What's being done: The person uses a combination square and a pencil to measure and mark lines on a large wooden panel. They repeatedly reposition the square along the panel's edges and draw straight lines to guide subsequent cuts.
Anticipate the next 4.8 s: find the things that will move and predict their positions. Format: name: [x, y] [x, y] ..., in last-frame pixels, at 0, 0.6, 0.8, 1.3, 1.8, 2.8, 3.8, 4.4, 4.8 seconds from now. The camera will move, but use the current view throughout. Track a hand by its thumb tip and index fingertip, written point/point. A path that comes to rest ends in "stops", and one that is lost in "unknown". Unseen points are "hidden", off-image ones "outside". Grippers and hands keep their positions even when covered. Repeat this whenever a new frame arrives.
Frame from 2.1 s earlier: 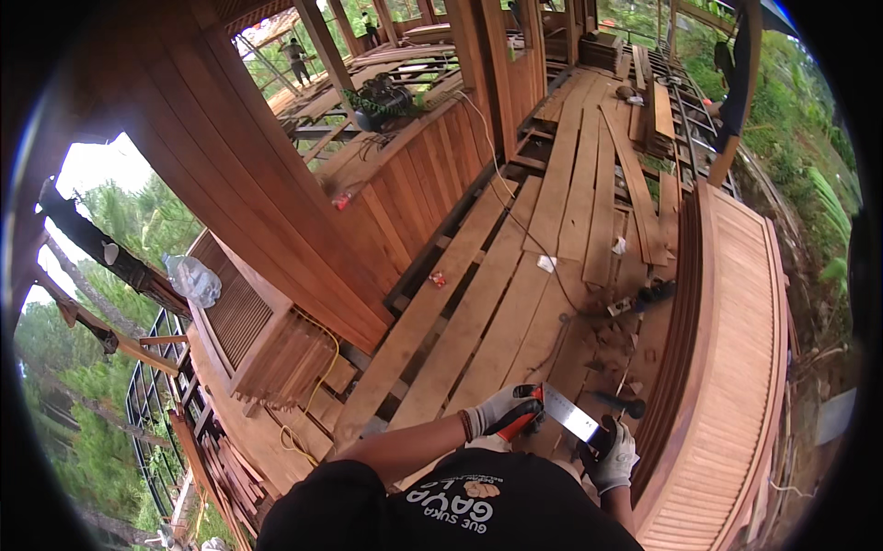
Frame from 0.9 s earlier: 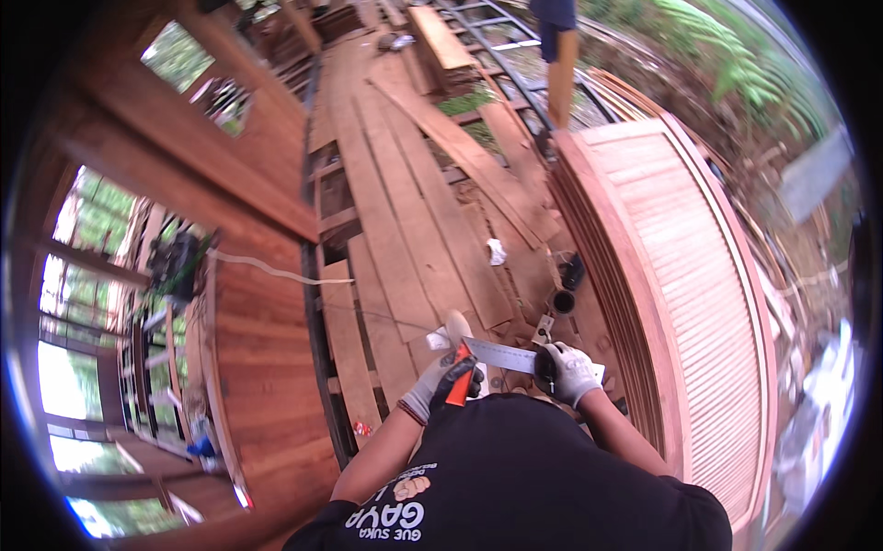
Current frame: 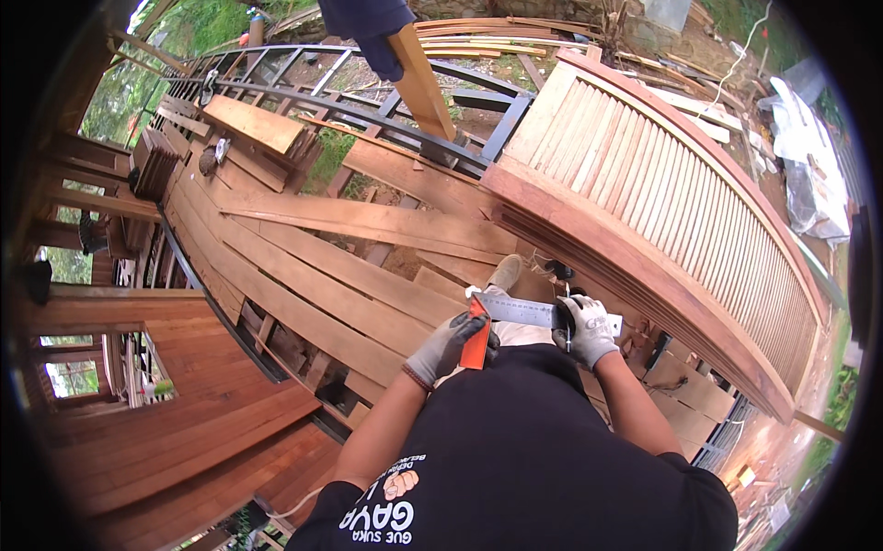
steel square with orange handle: [505, 310] [529, 155] [566, 120] [539, 205] [535, 209] [517, 202] stops
dark green pencil: [567, 311] [583, 202] [604, 196] [497, 229] [518, 219] [552, 201] [540, 183] [547, 187] [547, 187]
left hand: [482, 316]/[494, 328] [496, 126]/[511, 159] [528, 142]/[552, 119] [504, 194]/[522, 201] [498, 218]/[508, 227] [510, 221]/[512, 223] [511, 210]/[512, 210] [509, 194]/[518, 203] [512, 198]/[519, 205]
right hand: [556, 333]/[560, 298] [570, 194]/[594, 163] [588, 174]/[613, 165] [484, 208]/[494, 206] [516, 249]/[523, 240] [542, 198]/[531, 177] [534, 195]/[521, 176] [540, 198]/[527, 183] [538, 197]/[529, 182]

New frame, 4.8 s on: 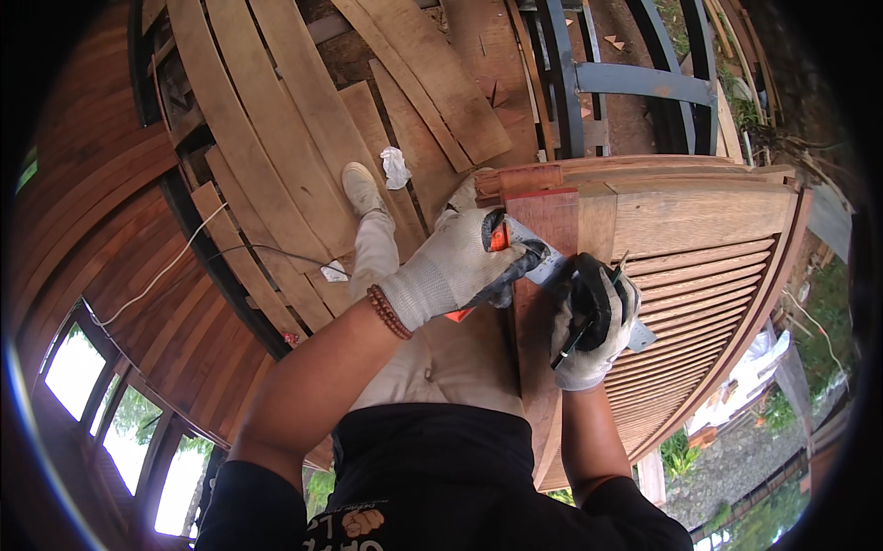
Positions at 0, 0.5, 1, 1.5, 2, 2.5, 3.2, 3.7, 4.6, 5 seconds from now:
steel square with orange handle: [545, 264] [545, 277] [543, 277] [545, 279] [543, 281] [540, 281] [532, 275] [527, 274] [796, 238] [784, 219]
dark green pencil: [589, 313] [612, 286] [604, 268] [613, 249] [616, 243] [614, 257] [672, 317] [574, 314] [729, 279] [751, 276]
left hand: [535, 255]/[531, 259] [527, 251]/[534, 250] [532, 251]/[534, 254] [521, 259]/[532, 249] [519, 253]/[531, 246] [520, 250]/[523, 248] [506, 254]/[503, 256] [481, 243]/[465, 241] [848, 231]/[827, 218] [818, 237]/[812, 220]
right hand: [564, 295]/[585, 260] [564, 260]/[563, 227] [552, 261]/[557, 224] [550, 249]/[554, 221] [552, 240]/[548, 221] [558, 249]/[551, 226] [638, 303]/[631, 274] [555, 324]/[579, 282] [731, 261]/[750, 257] [756, 265]/[766, 270]

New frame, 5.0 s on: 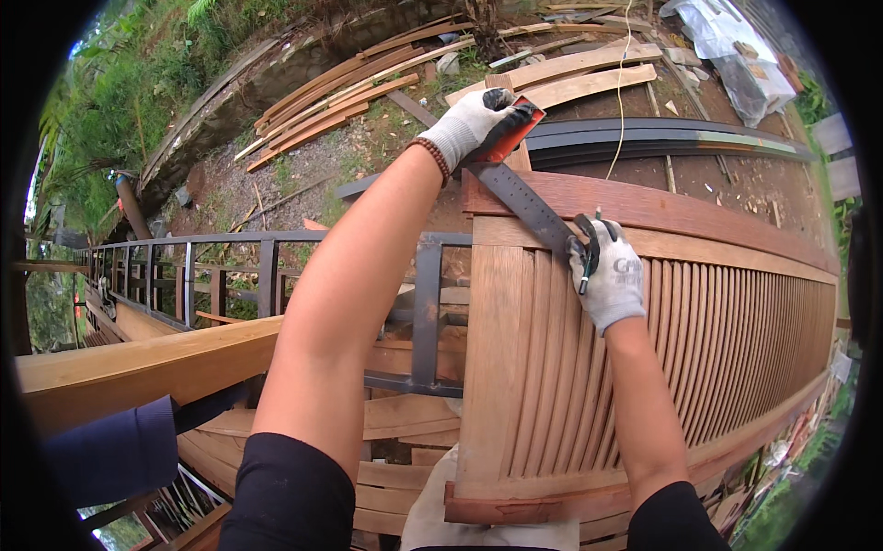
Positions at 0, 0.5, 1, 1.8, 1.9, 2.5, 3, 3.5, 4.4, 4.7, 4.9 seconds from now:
steel square with orange handle: [519, 198] [532, 211] [532, 203] [536, 202] [532, 201] [534, 202] [537, 205] [533, 201] stops
dark green pencil: [589, 255] [468, 307] [501, 255] [505, 253] [500, 254] [500, 254] [500, 253] stops
left hand: [526, 112]/[513, 118] [543, 142]/[525, 150] [546, 145]/[533, 150] [546, 153]/[531, 159] [541, 157]/[525, 162] [542, 157]/[524, 166] [536, 160]/[512, 163] [534, 157]/[512, 162] [524, 155]/[503, 160] stops
right hand: [576, 250]/[585, 220] [453, 314]/[451, 274] [492, 262]/[498, 210] stops

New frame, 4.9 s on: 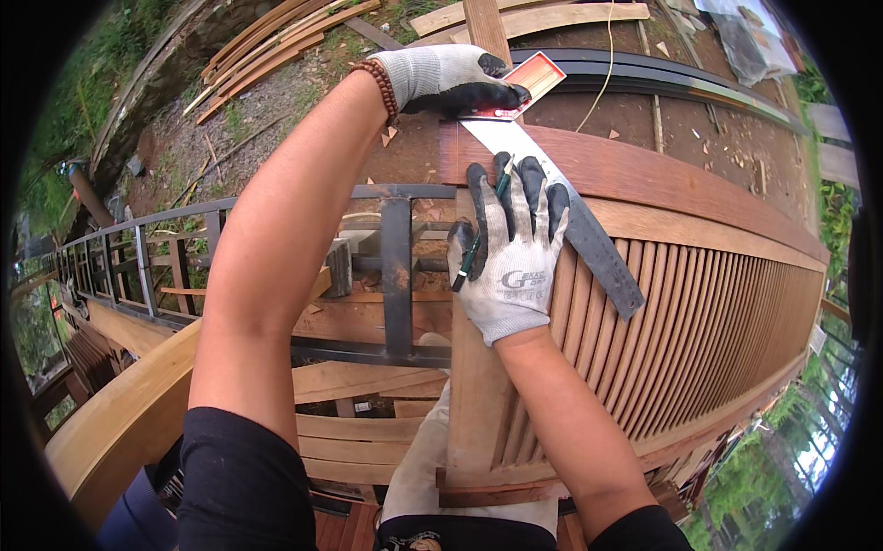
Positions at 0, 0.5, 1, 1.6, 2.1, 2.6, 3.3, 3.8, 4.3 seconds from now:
dark green pencil: [480, 229] [486, 228] [480, 229] [539, 233] [549, 169] [528, 173] [523, 169] [567, 225] [577, 245]
left hand: [528, 98]/[488, 102] [526, 113]/[490, 108] [515, 121]/[485, 121] [512, 119]/[482, 115] [508, 118]/[484, 112] [519, 117]/[493, 112] [510, 117]/[488, 107] stops
right hand: [467, 231]/[477, 168] [473, 231]/[486, 169] [468, 229]/[480, 169] [509, 215]/[509, 165] [551, 135]/[517, 136] [503, 166]/[498, 138] [498, 166]/[494, 139] [538, 214]/[542, 187] [559, 234]/[560, 208]

